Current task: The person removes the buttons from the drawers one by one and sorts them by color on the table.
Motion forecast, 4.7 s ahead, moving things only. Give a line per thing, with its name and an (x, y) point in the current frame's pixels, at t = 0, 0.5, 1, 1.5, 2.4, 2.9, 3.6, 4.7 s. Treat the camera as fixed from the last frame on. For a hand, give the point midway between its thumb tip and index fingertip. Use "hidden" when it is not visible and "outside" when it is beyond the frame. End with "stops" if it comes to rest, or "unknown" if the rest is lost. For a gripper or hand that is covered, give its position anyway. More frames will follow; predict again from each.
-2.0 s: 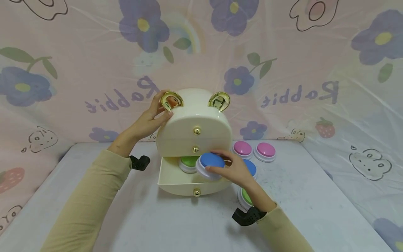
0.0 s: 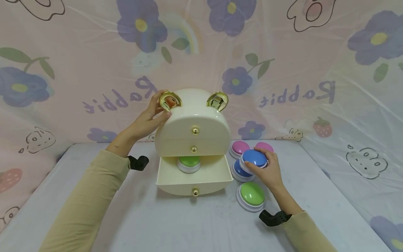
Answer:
blue button: (254, 160) (261, 160) (267, 162) (269, 166) (269, 168) stops
right hand: (253, 156) (261, 156) (268, 157) (271, 162) (270, 164) (271, 166) (254, 153) (209, 162)

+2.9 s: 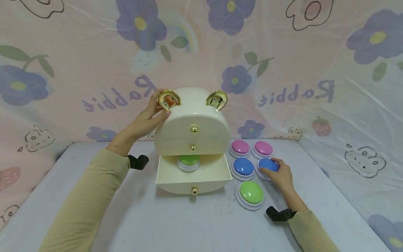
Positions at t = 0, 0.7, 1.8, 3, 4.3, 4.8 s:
green button: (188, 162) (188, 162) (188, 162) (184, 163) (188, 174) (193, 171)
right hand: (270, 165) (253, 151) (208, 161) (189, 167) (191, 175) (195, 174)

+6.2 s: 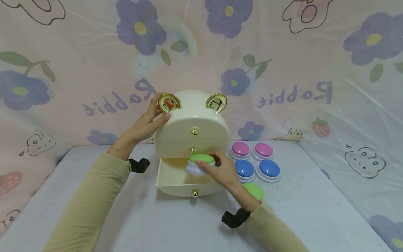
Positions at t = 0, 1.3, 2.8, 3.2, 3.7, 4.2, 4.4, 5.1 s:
green button: (201, 163) (231, 165) (269, 180) (277, 187) (278, 194) stops
right hand: (203, 161) (235, 164) (276, 178) (284, 185) (284, 192) (283, 190) (280, 183) (246, 179)

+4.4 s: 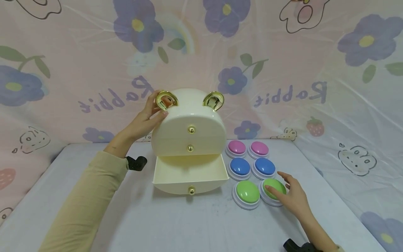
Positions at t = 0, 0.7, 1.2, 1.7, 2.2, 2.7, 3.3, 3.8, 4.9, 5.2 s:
cream drawer with gold knob: (191, 181) (191, 181) (191, 181) (191, 181) (191, 181) (191, 181) (191, 180) (190, 178) (190, 166) (190, 165)
right hand: (275, 181) (242, 177) (224, 181) (211, 188) (199, 193) (194, 194) (192, 195) (191, 192) (191, 174) (191, 172)

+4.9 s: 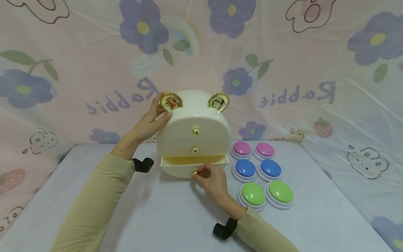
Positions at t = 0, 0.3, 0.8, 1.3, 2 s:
right hand: (196, 176) (196, 173) (196, 169) (195, 166) (195, 166)

